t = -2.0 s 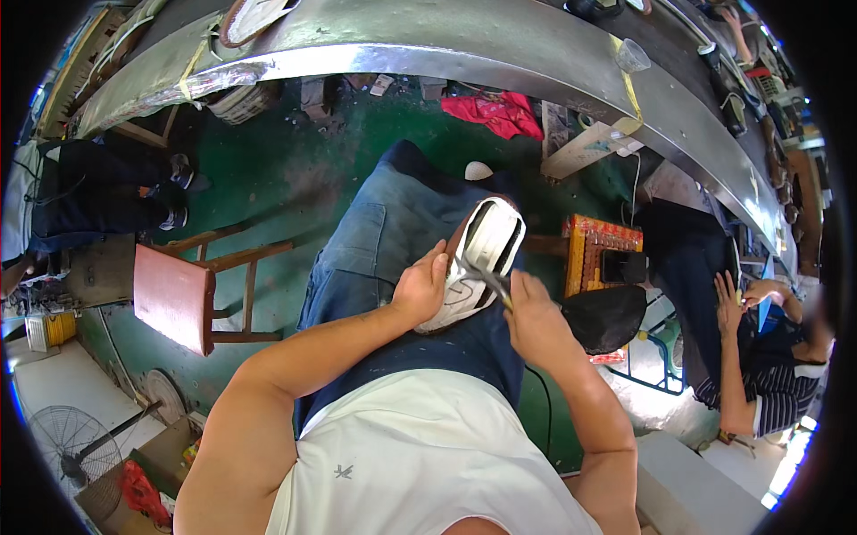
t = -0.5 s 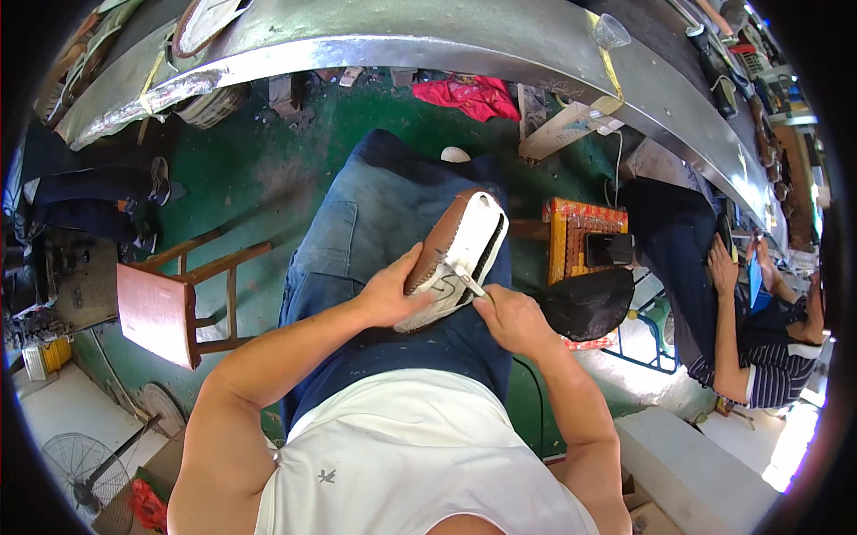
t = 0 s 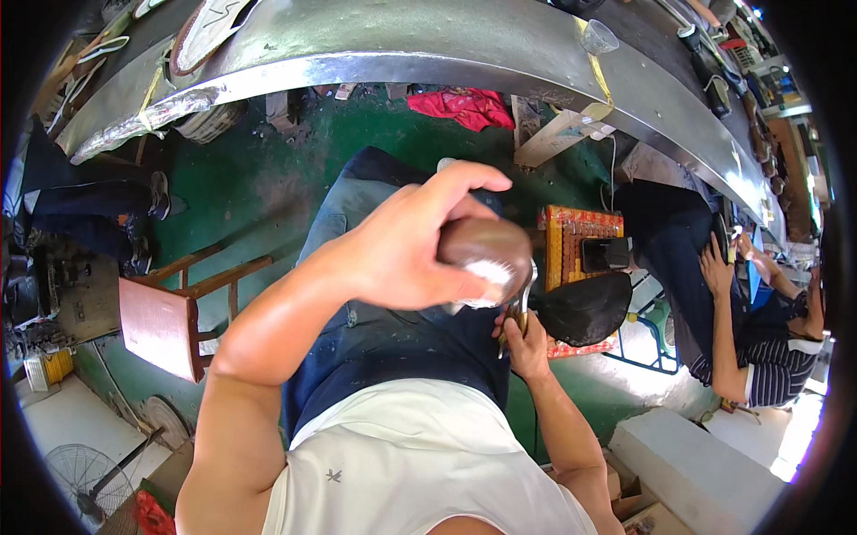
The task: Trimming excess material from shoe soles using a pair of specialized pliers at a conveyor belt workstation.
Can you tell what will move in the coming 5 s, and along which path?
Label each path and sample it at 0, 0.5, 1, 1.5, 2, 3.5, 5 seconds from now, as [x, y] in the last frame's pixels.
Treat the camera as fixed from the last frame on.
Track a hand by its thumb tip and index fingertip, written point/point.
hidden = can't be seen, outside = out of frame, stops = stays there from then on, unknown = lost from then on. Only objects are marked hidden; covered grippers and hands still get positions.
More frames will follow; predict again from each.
metal lasting pliers: [520, 305] [476, 293] [464, 285] [466, 287] [487, 291] [445, 315] [486, 293]
brown loafer with white insole: [485, 259] [444, 275] [438, 274] [442, 272] [445, 272] [438, 277] [407, 125]
left hand: [473, 283]/[492, 187] [425, 268]/[425, 256] [424, 254]/[429, 234] [441, 261]/[426, 228] [443, 263]/[457, 236] [447, 266]/[438, 235] [374, 176]/[383, 131]
right hand: [510, 319]/[504, 313] [490, 327]/[487, 295] [468, 314]/[478, 303] [469, 311]/[465, 307] [488, 309]/[476, 313] [464, 341]/[472, 317] [493, 306]/[482, 318]

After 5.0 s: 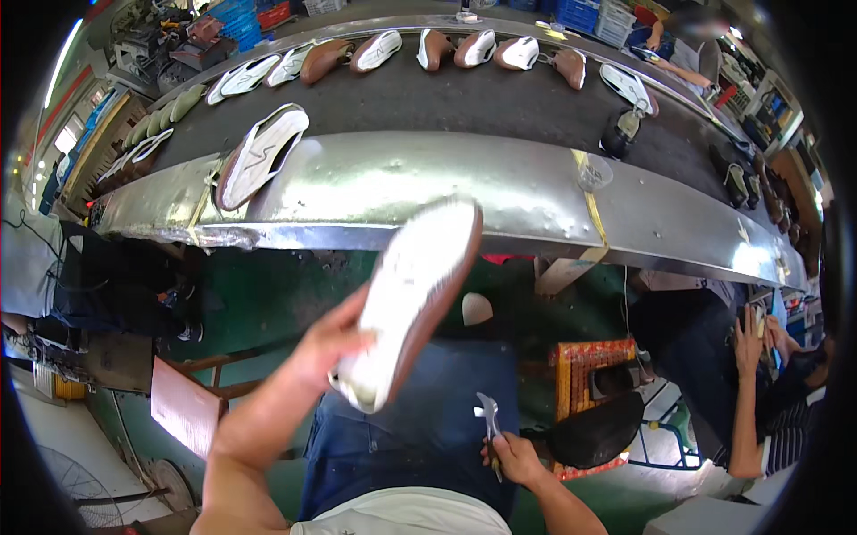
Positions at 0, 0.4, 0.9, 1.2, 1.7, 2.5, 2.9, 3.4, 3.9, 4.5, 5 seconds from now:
metal lasting pliers: [491, 428] [500, 406] [509, 364] [515, 351] [511, 361] [510, 355] [529, 172] [474, 47] [442, 55] [441, 160] [508, 407]
brown loafer with white insole: [408, 302] [502, 65] [499, 91] stops
brown loafer with white insole: [261, 156] [261, 156] [261, 156] [261, 156] [261, 156] [261, 156] [261, 156] [261, 156] [255, 162] [232, 247] [419, 421]
brown loafer with white insole: [376, 51] [376, 51] [376, 51] [376, 51] [376, 51] [390, 55] [360, 82] [326, 157] stops
brown loafer with white insole: [434, 49] [434, 49] [445, 45] [444, 46] [422, 50] [434, 56] [434, 56] [435, 54] [420, 65] [378, 153] [396, 162]
left hand: [378, 351]/[392, 301] [482, 92]/[492, 62] [443, 58]/[426, 60] [463, 63]/[425, 67] [425, 77]/[410, 75] [384, 70]/[367, 71] [339, 96]/[324, 100] [268, 208]/[244, 179] [242, 193]/[228, 190] [228, 292]/[234, 272] [405, 440]/[401, 395]
right hand: [496, 440]/[488, 449] [511, 412]/[492, 427] [520, 370]/[503, 389] [522, 340]/[505, 368] [506, 346]/[495, 363] [507, 363]/[501, 377] [510, 183]/[516, 179] [455, 62]/[476, 66] [435, 77]/[458, 71] [407, 203]/[437, 194] [488, 416]/[488, 421]

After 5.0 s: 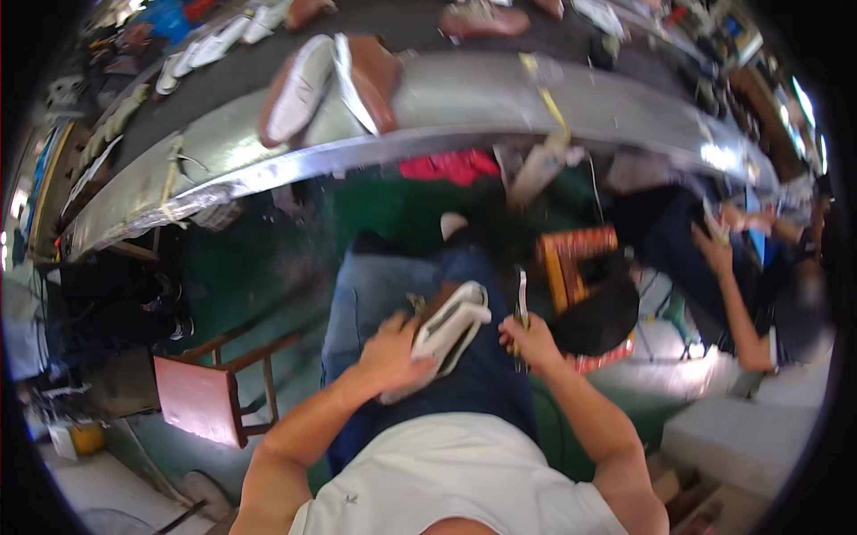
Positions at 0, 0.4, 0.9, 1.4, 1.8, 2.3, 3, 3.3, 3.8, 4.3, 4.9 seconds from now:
metal lasting pliers: [521, 308] [528, 324] [459, 339] [416, 328] [405, 321] [411, 294] [426, 298] [458, 341] [500, 342] [463, 342] [474, 300]
brown loafer with white insole: [439, 337] [440, 340] [405, 336] [377, 347] [377, 346] [383, 342] [390, 327] [413, 329] [458, 323] [452, 316] [455, 312]
left hand: [430, 359]/[414, 315] [490, 310]/[471, 275] [412, 315]/[400, 266] [357, 314]/[351, 277] [355, 310]/[353, 280] [359, 300]/[354, 273] [365, 342]/[356, 326] [388, 357]/[396, 329] [442, 366]/[435, 314] [415, 305]/[428, 308] [440, 314]/[435, 287]
right hand: [503, 320]/[504, 327] [514, 343]/[515, 332] [470, 376]/[458, 355] [425, 356]/[424, 355] [415, 350]/[422, 328] [420, 337]/[424, 333] [414, 342]/[433, 317] [441, 357]/[446, 347] [514, 367]/[515, 355] [478, 367]/[484, 355] [487, 323]/[490, 311]

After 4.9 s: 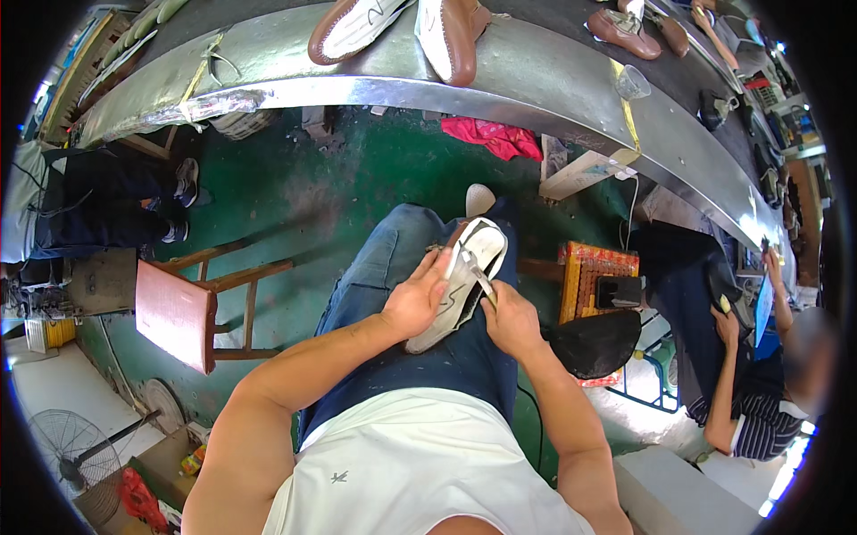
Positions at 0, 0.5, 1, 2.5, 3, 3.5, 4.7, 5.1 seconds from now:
metal lasting pliers: [479, 277] [499, 265] [503, 289] [451, 285] [436, 254] [502, 289] [491, 283] [499, 261]
brown loafer with white insole: [457, 284] [456, 282] [447, 289] [403, 303] [402, 300] [450, 293] stops
left hand: [440, 282]/[443, 252] [454, 298]/[463, 263] [475, 244]/[471, 213] [399, 252]/[401, 223] [397, 263]/[401, 221] [454, 254]/[456, 236] [470, 247]/[458, 229] [474, 259]/[456, 226]
right hand: [486, 304]/[493, 293] [498, 300]/[504, 299] [496, 313]/[492, 312] [458, 330]/[466, 327] [443, 293]/[454, 287] [513, 320]/[522, 291] [501, 307]/[509, 299] [500, 274]/[507, 278]

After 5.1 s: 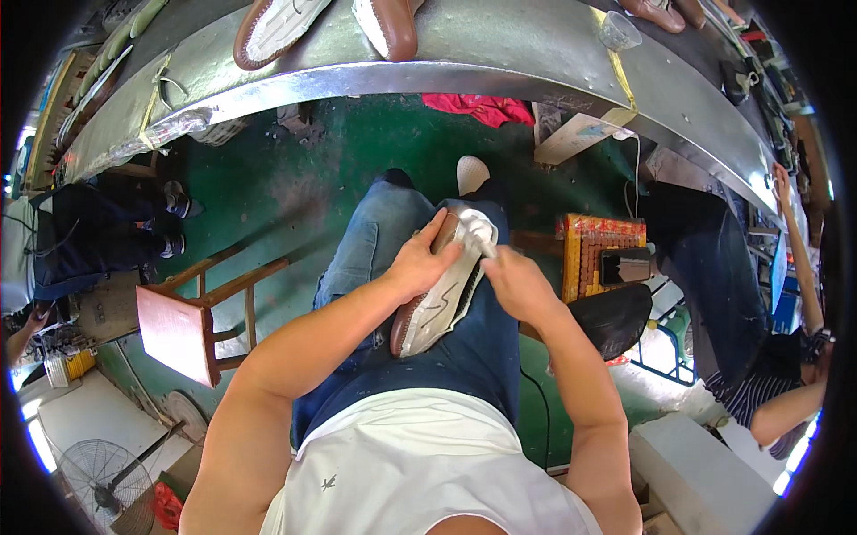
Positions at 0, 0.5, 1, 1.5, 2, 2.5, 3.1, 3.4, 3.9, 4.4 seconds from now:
metal lasting pliers: [485, 247] [472, 263] [447, 298] [515, 308] [500, 310] [490, 285] [463, 276] [467, 289] [486, 240] [489, 294]
brown loafer with white insole: [442, 281] [443, 281] [440, 282] [436, 271] [445, 288] [459, 284] [441, 272] stops
left hand: [458, 247]/[437, 212] [428, 288]/[404, 253] [424, 326]/[407, 272] [395, 311]/[391, 243] [463, 258]/[454, 220] [451, 269]/[439, 272] [435, 241]/[441, 223] [447, 244]/[448, 224] [467, 251]/[454, 232] [466, 251]/[455, 235]
right hand: [486, 263]/[496, 265] [478, 285]/[490, 289] [455, 322]/[465, 328] [509, 328]/[499, 331] [501, 347]/[502, 335] [500, 317]/[507, 319] [465, 310]/[474, 311] [467, 308]/[454, 312] [494, 265]/[503, 277] [502, 326]/[511, 327]

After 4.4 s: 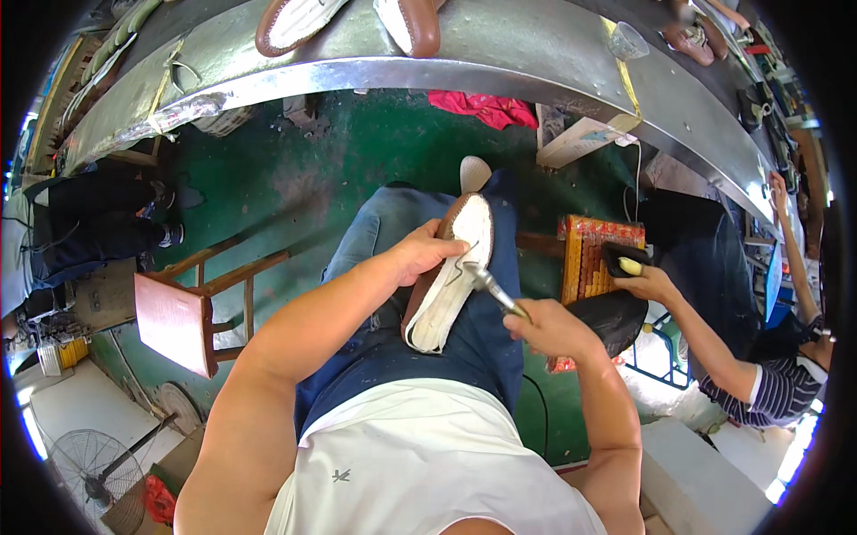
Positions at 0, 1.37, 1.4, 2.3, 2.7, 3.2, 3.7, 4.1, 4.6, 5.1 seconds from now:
metal lasting pliers: [494, 289] [461, 341] [459, 341] [449, 350] [460, 362] [464, 322] [503, 327] [538, 283] [562, 277] [581, 288]
brown loafer with white insole: [447, 273] [459, 273] [457, 274] [453, 275] [458, 281] [461, 279] [461, 269] [445, 198] [411, 184] [403, 198]
left hand: [472, 246]/[461, 231] [453, 296]/[430, 240] [453, 296]/[430, 240] [452, 294]/[431, 243] [444, 326]/[426, 274] [446, 326]/[428, 270] [436, 319]/[447, 255] [452, 359]/[461, 218] [465, 281]/[429, 185] [488, 317]/[431, 202]
right hand: [506, 320]/[514, 322] [477, 370]/[495, 354] [477, 370]/[493, 351] [460, 372]/[474, 361] [478, 387]/[493, 381] [469, 347]/[482, 347] [493, 344]/[490, 351] [520, 333]/[495, 300] [465, 365]/[518, 255] [480, 363]/[538, 255]

